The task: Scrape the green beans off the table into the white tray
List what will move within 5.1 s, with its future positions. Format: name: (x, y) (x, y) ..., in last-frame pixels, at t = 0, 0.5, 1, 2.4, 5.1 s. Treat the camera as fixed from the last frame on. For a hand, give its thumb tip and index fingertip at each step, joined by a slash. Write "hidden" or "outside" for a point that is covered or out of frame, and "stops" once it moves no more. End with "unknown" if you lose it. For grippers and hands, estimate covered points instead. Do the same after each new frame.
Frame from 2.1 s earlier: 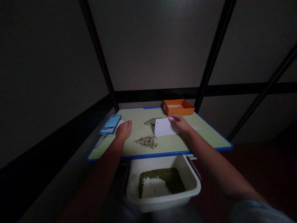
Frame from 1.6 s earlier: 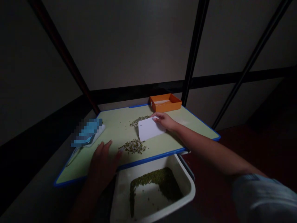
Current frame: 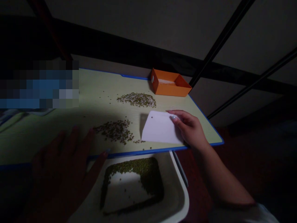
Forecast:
white plastic scraper: (161, 127) (163, 130) (162, 133) (171, 131) (153, 164)
left hand: (101, 153)/(93, 126) (102, 153)/(93, 130) (102, 151)/(91, 132) (101, 153)/(93, 132) (89, 159)/(86, 133)
right hand: (171, 117)/(167, 113) (172, 120)/(169, 116) (172, 123)/(169, 117) (186, 124)/(186, 121) (165, 176)/(157, 175)

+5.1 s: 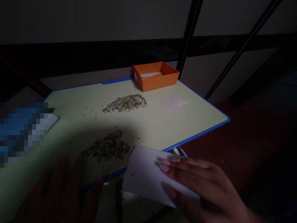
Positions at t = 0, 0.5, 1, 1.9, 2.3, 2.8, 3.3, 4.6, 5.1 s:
white plastic scraper: (155, 175) (158, 164) (163, 158) (181, 145) (188, 140) (200, 126) (180, 142) (162, 157) (159, 154)
right hand: (172, 187)/(162, 189) (172, 175)/(166, 179) (183, 167)/(172, 170) unknown

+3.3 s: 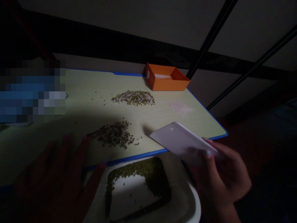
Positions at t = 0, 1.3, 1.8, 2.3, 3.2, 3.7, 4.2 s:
white plastic scraper: (184, 143) (167, 152) (163, 150) (169, 157) (165, 158) (162, 158) (159, 161)
right hand: (200, 153)/(210, 142) (189, 160)/(189, 156) (183, 159)/(179, 152) (192, 164)/(188, 160) unknown

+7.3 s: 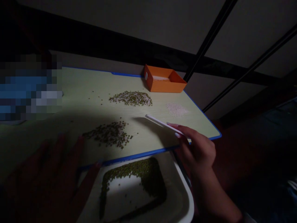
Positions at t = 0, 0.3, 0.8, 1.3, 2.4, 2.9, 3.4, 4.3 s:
white plastic scraper: (165, 126) (148, 128) (155, 139) (168, 151) (165, 141) (162, 136) (168, 140) (164, 145)
right hand: (177, 136)/(171, 129) (161, 135)/(151, 132) (171, 142)/(166, 141) (189, 156)/(182, 152) (179, 145)/(175, 143) (176, 142)/(173, 139) (180, 144)/(177, 142) (179, 144)/(175, 145)

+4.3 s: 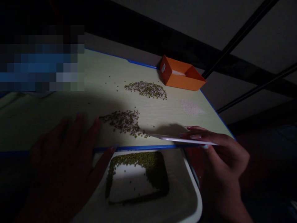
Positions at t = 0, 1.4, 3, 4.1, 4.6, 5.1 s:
white plastic scraper: (182, 140) (184, 142) hidden (162, 128) (158, 127) (158, 127)

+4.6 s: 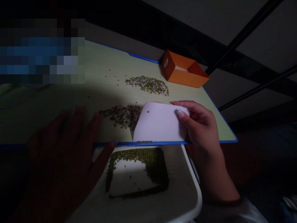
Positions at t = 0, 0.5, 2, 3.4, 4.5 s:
white plastic scraper: (160, 123) (160, 123) (179, 127) (175, 126) (175, 128)
right hand: (175, 113)/(174, 105) (175, 113)/(175, 105) (195, 122)/(197, 114) (192, 118)/(193, 112) (191, 119)/(194, 113)

